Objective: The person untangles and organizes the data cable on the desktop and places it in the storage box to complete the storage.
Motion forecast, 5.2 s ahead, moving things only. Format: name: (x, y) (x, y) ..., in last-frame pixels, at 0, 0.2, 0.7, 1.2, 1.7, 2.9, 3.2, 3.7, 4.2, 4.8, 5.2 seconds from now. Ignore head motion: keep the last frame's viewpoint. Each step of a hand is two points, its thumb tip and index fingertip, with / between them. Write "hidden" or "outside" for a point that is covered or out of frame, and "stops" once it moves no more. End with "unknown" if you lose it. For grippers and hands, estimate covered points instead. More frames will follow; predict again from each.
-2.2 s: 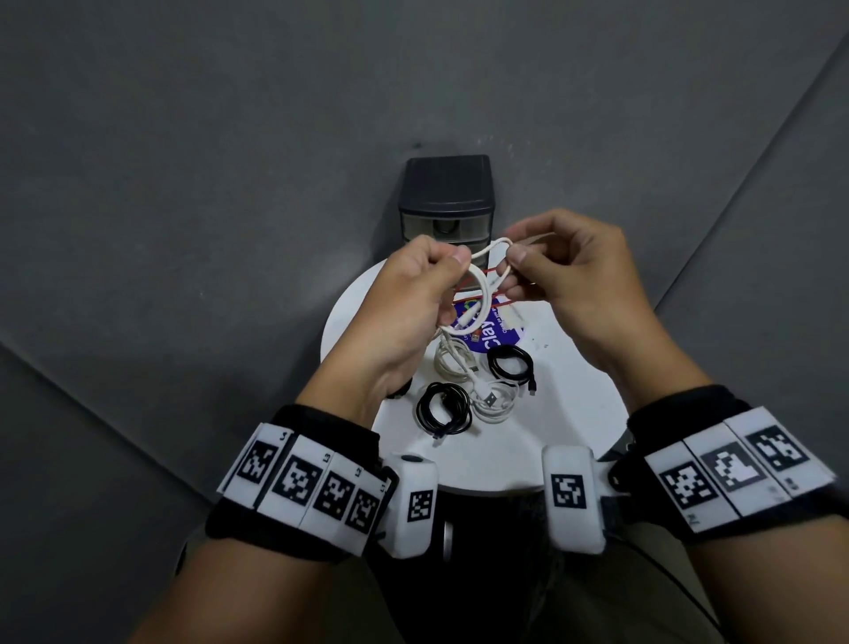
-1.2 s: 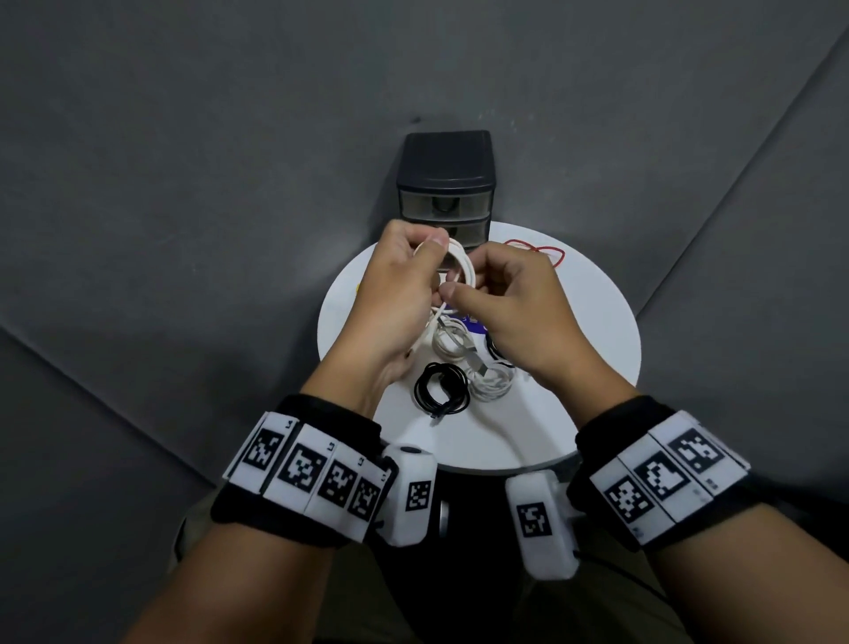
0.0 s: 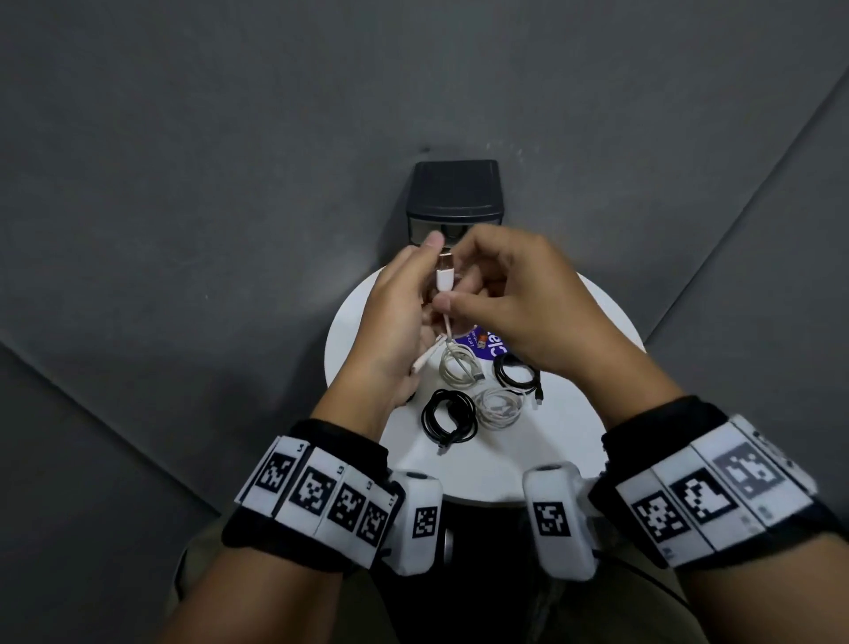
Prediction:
white cable: (442, 295) (458, 293) (446, 292) (446, 378) (459, 391) (461, 410) (464, 406) (459, 376) (468, 308) (539, 287) (560, 352)
left hand: (444, 242)/(454, 267) (448, 260)/(443, 286) (433, 260)/(437, 273) (445, 359)/(441, 352) (454, 368)/(456, 360) (460, 396)/(464, 379) (462, 392)/(466, 374) (455, 359)/(442, 352) (461, 290)/(444, 290) (513, 279)/(516, 260) (489, 306)/(492, 292)
right hand: (441, 303)/(457, 283) (443, 300)/(461, 265) (442, 293)/(441, 288) (447, 381)/(451, 380) (462, 395)/(470, 399) (465, 418)/(474, 417) (467, 414)/(476, 412) (469, 375)/(478, 380) (492, 318)/(502, 288) (563, 302)/(568, 286) (582, 351)/(577, 343)

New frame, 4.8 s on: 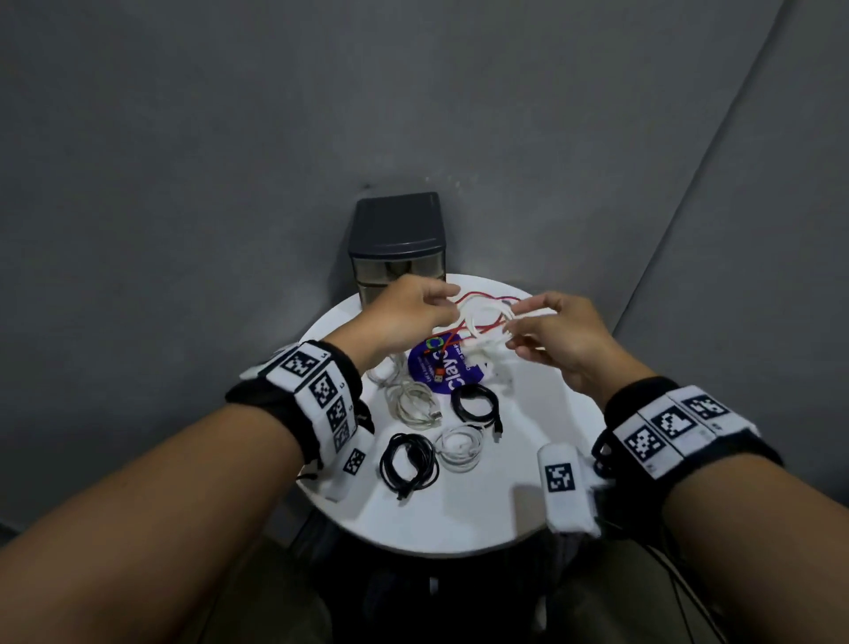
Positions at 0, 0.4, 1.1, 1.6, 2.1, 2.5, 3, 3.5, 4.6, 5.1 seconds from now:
white cable: (484, 319) (516, 378) stops
red cable: (486, 308) (486, 308) (472, 312) (455, 283) (460, 245) (428, 169) (422, 132) (437, 309) (418, 300) (350, 343)
left hand: (458, 313)/(460, 293) (440, 340)/(444, 324) (441, 302)/(452, 289) (434, 236)/(454, 206) (387, 170)/(422, 141) (308, 106)/(336, 41) (278, 121)/(324, 4) (394, 304)/(368, 351) (350, 349)/(369, 392) (311, 278)/(351, 269)
right hand: (509, 331)/(513, 314) (538, 375)/(532, 367) (509, 352)/(497, 328) (494, 332)/(477, 297) (468, 262)/(478, 237) (505, 160)/(516, 116) (536, 115)/(508, 191) (490, 540)/(462, 500) (467, 313)/(448, 334) (377, 418)/(378, 443)

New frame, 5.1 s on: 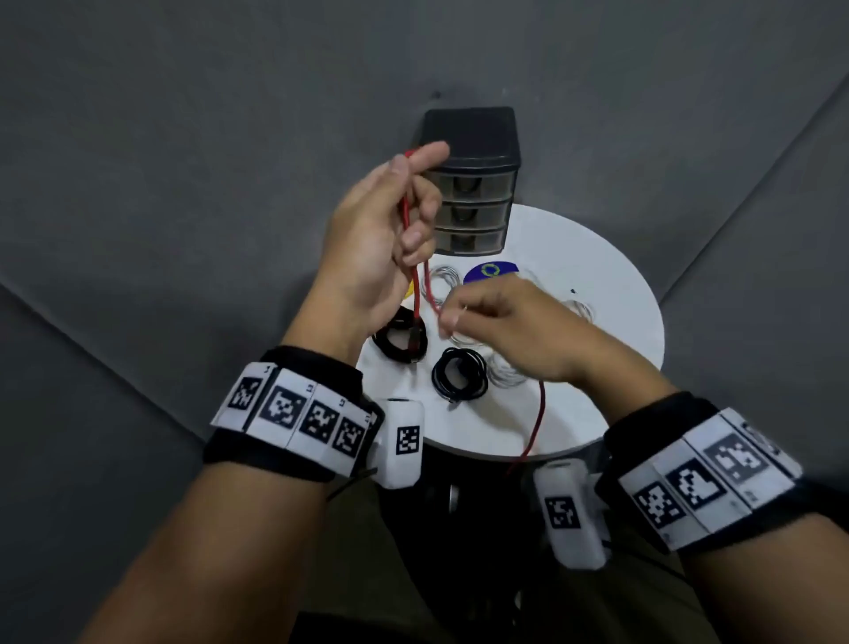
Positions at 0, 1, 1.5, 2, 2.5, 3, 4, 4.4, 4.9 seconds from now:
red cable: (418, 252) (430, 284) (424, 282) (432, 225) (464, 269) (455, 319) (504, 346) (498, 353) (493, 324)
left hand: (403, 167)/(440, 163) (428, 262)/(454, 252) (415, 238)/(440, 233) (427, 176)/(485, 182) (483, 226)/(486, 284) (447, 281)/(450, 293) (491, 307)/(492, 313) (491, 310)/(487, 322) (471, 283)/(477, 286)
right hand: (448, 319)/(449, 341) (447, 302)/(465, 343) (442, 333)/(454, 373) (468, 259)/(479, 302) (477, 245)/(504, 256) (458, 275)/(492, 316) (545, 276)/(527, 273) (533, 285)/(520, 283) (508, 279)/(498, 279)

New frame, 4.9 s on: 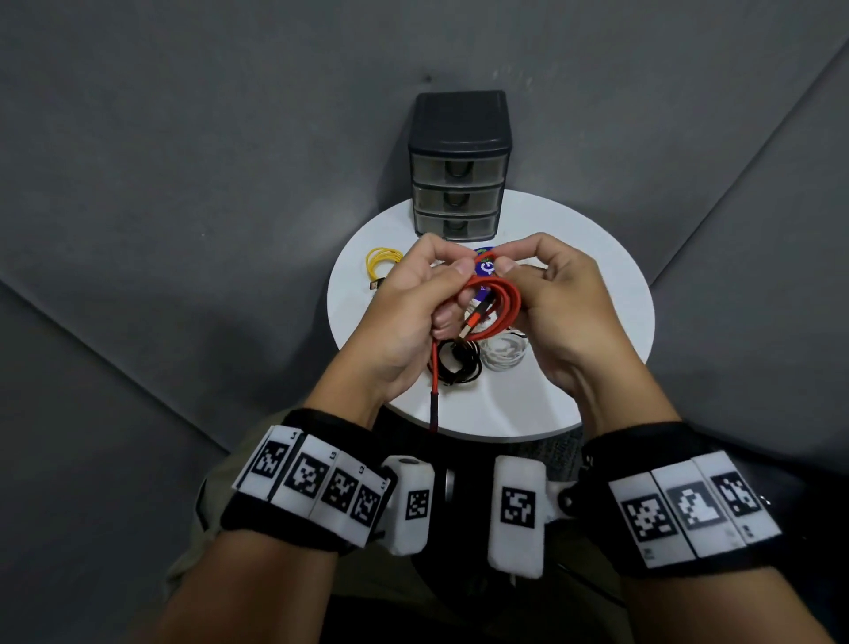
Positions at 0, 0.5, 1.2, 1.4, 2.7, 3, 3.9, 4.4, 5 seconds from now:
red cable: (487, 305) (447, 289) (425, 269) (435, 268) (469, 317) (474, 312) (477, 287) (526, 277) (593, 338)
left hand: (464, 265)/(470, 268) (428, 254)/(446, 259) (407, 234)/(432, 236) (421, 233)/(443, 261) (457, 312)/(467, 291) (457, 312)/(453, 290) (461, 279)/(451, 270) (501, 274)/(489, 266) (505, 282)/(505, 284)
right hand: (501, 260)/(491, 261) (439, 316)/(453, 293) (455, 327)/(453, 341) (482, 303)/(479, 310) (466, 324)/(459, 302) (465, 318)/(468, 311) (476, 282)/(482, 289) (538, 278)/(534, 262) (604, 332)/(594, 328)

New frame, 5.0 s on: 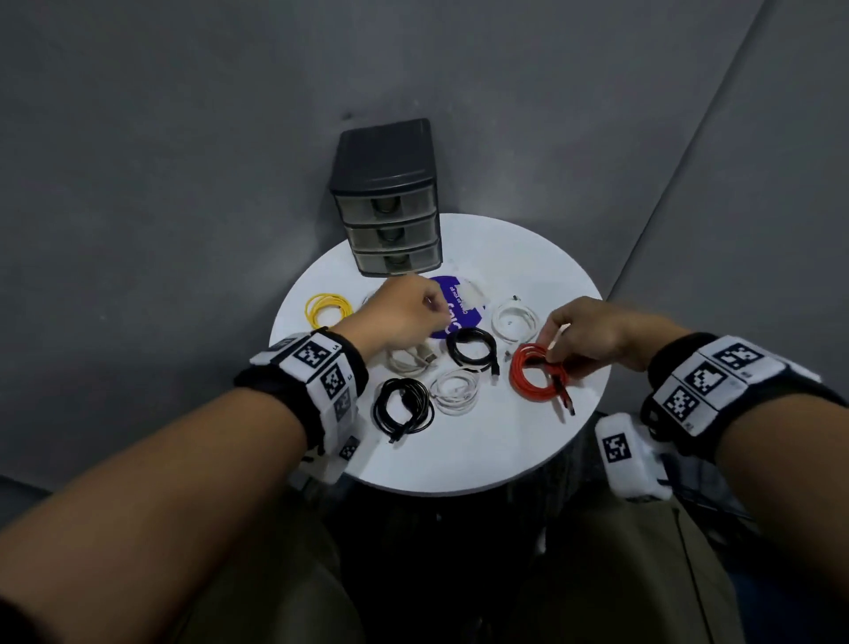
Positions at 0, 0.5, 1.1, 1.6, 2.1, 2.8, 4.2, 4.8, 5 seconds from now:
red cable: (537, 373) (518, 359) stops
translucent plastic drawer: (386, 206) (386, 206) (392, 206) (384, 231) (380, 251) stops
small black coiled cable: (471, 348) (471, 348) (471, 348) (471, 348) (471, 348) (471, 348) (388, 184) (377, 205) (390, 202)
left hand: (445, 319)/(446, 321) (376, 260)/(377, 202) (373, 243)/(383, 221) (363, 217)/(367, 213) (348, 197)/(344, 181) (336, 205)/(344, 168) stops
right hand: (557, 358)/(548, 354) (441, 205)/(431, 166) (429, 182)/(410, 181) (431, 186)/(412, 183) (435, 182)/(409, 174) (479, 202)/(456, 199) (395, 199)/(402, 192) (377, 239)/(388, 240) (385, 238)/(393, 241)

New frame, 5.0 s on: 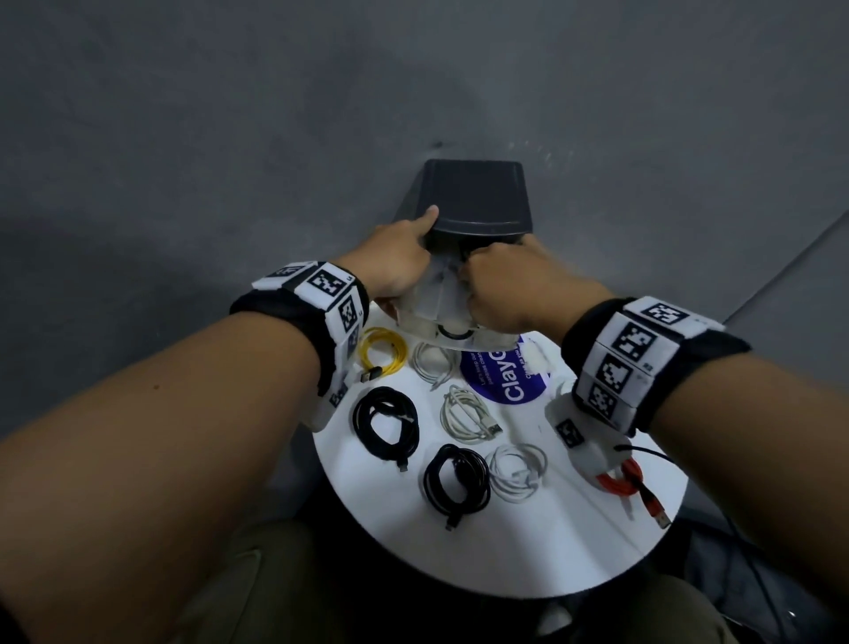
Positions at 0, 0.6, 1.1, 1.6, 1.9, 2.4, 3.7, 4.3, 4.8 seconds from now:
red cable: (620, 475) (620, 475) (620, 475) (620, 475) (620, 475) (620, 475) (620, 475) (618, 462) (635, 372)
cream coiled cable: (468, 414) (468, 414) (467, 414) (587, 282) (482, 253) (448, 276) stops
left hand: (417, 248)/(432, 203) (417, 250)/(433, 202) (414, 250)/(436, 203) (413, 253)/(437, 204) (430, 231)/(437, 205) (438, 251)/(436, 203) (437, 258)/(432, 200) stops
right hand: (470, 290)/(474, 292) (537, 358)/(544, 367) (471, 414)/(484, 406) (605, 276)/(616, 291) (497, 250)/(505, 252) (471, 251)/(475, 256) (623, 409)/(622, 409) (614, 447)/(598, 385) (638, 361)/(622, 351)

